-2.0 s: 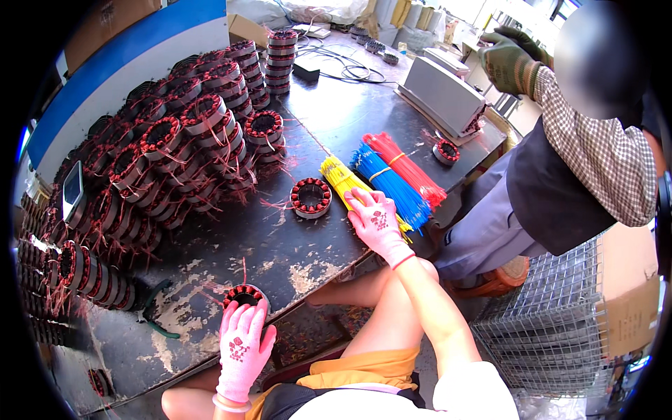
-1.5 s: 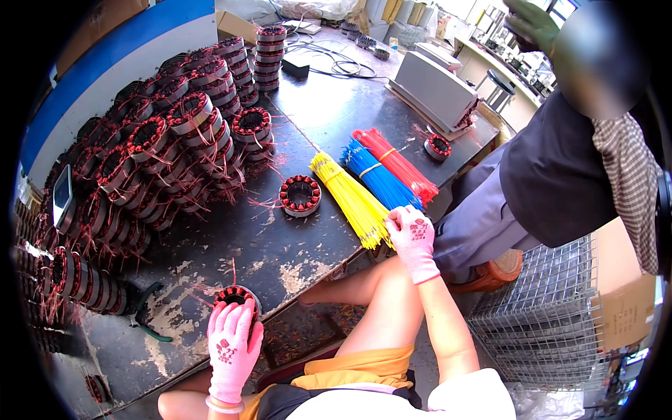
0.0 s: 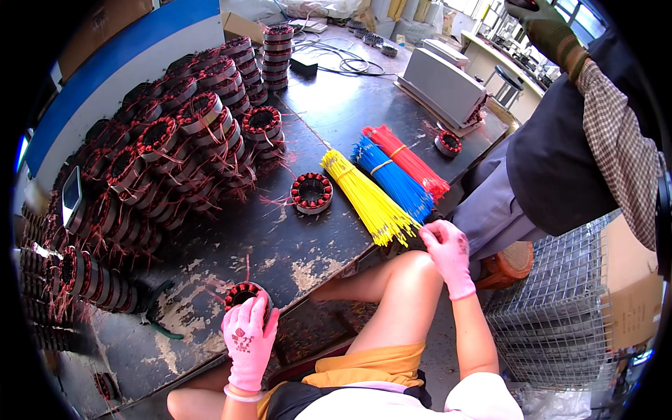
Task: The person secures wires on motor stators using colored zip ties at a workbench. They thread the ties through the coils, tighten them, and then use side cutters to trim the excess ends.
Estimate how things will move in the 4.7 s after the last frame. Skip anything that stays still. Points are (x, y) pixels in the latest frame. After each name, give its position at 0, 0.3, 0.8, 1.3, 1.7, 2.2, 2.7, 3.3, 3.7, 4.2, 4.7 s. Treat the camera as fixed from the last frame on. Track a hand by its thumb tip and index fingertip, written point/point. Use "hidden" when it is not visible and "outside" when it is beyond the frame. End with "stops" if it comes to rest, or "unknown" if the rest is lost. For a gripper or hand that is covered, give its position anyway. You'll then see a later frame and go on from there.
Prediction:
motor stator with red coils: (247, 299) (234, 312) (248, 316) (249, 321) (255, 322) hidden hidden hidden hidden hidden hidden
single yellow tie wire: (386, 199) (302, 230) (227, 315) (228, 320) (232, 326) (221, 333) (229, 322) stops
left hand: (271, 315)/(262, 296) (255, 338)/(246, 322) (242, 302)/(239, 288) (239, 305)/(237, 288) (247, 304)/(242, 292) (257, 311)/(254, 302) (267, 305)/(261, 298) stops
right hand: (423, 231)/(427, 232) (377, 273)/(372, 268) (277, 308)/(275, 301) (260, 296)/(262, 293) (271, 293)/(270, 294) (273, 297)/(268, 292) (268, 287)/(270, 288) (275, 299)/(276, 305) (270, 296)/(274, 297) (277, 300)/(280, 307) (274, 298)/(276, 286)

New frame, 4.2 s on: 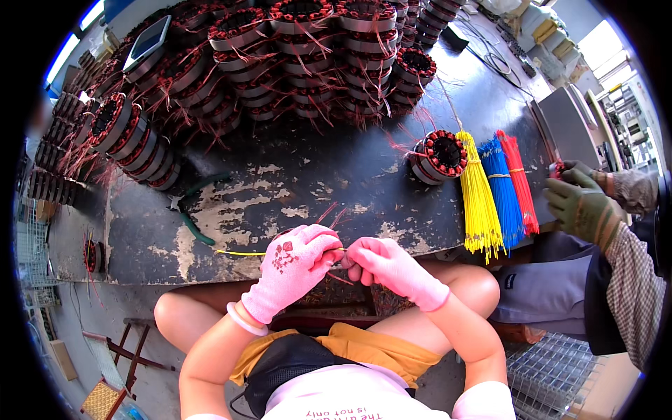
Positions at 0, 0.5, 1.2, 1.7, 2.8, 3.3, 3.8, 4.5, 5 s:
motor stator with red coils: hidden hidden hidden hidden hidden (309, 265) (299, 261) (314, 248) (313, 264)
single yellow tie wire: (279, 253) (287, 251) (283, 253) (282, 253) (280, 252) (277, 250) (301, 247) (331, 257) (274, 269)
single blue tie wire: hidden hidden hidden hidden hidden hidden hidden (279, 284) (280, 249)
left hand: (333, 254)/(336, 246) (337, 256)/(337, 247) (331, 254)/(335, 246) (332, 255)/(336, 247) (333, 256)/(337, 247) (311, 236)/(317, 218) (300, 231)/(308, 215) (323, 274)/(351, 266) (302, 241)/(314, 216)
right hand: (352, 252)/(348, 259) (352, 250)/(361, 238) (345, 261)/(353, 248) (346, 258)/(350, 245) (352, 261)/(342, 248) (350, 260)/(336, 244) (505, 250)/(499, 262) (393, 282)/(391, 280) (335, 244)/(345, 240)

